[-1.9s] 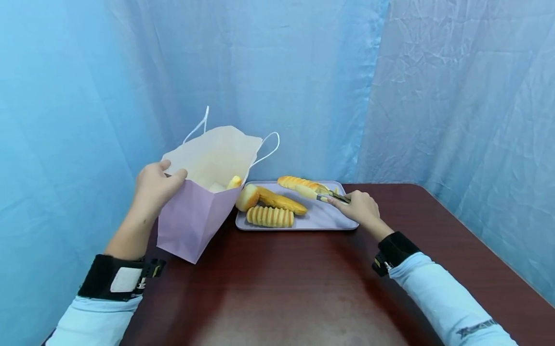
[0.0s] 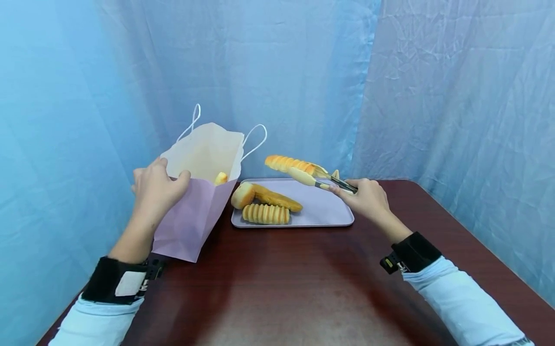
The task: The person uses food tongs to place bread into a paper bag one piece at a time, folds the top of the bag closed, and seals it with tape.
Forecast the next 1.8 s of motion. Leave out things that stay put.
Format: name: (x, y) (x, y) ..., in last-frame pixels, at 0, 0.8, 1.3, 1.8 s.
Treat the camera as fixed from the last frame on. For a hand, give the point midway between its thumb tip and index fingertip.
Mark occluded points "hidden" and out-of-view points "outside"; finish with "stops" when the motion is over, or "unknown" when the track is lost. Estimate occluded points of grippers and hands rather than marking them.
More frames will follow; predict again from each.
cream-tipped food tongs: (327, 182) (345, 163) (350, 158) hidden
long orange-striped bread roll: (293, 166) (307, 143) (311, 136) hidden
right hand: (339, 186) (357, 170) (365, 162) unknown

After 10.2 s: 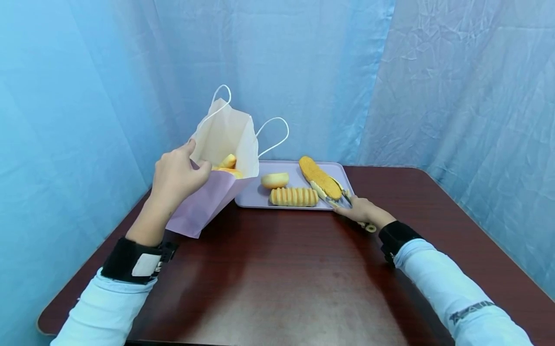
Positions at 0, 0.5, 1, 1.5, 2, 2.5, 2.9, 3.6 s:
cream-tipped food tongs: (340, 200) (339, 200) (337, 197) (344, 192) (347, 187) (349, 178) (349, 168) hidden
long flat golden bread: (320, 178) (320, 178) (317, 178) (322, 172) (322, 167) (323, 158) (322, 148) hidden
right hand: (345, 204) (344, 207) (344, 203) (350, 199) (353, 195) (356, 186) (358, 180) unknown

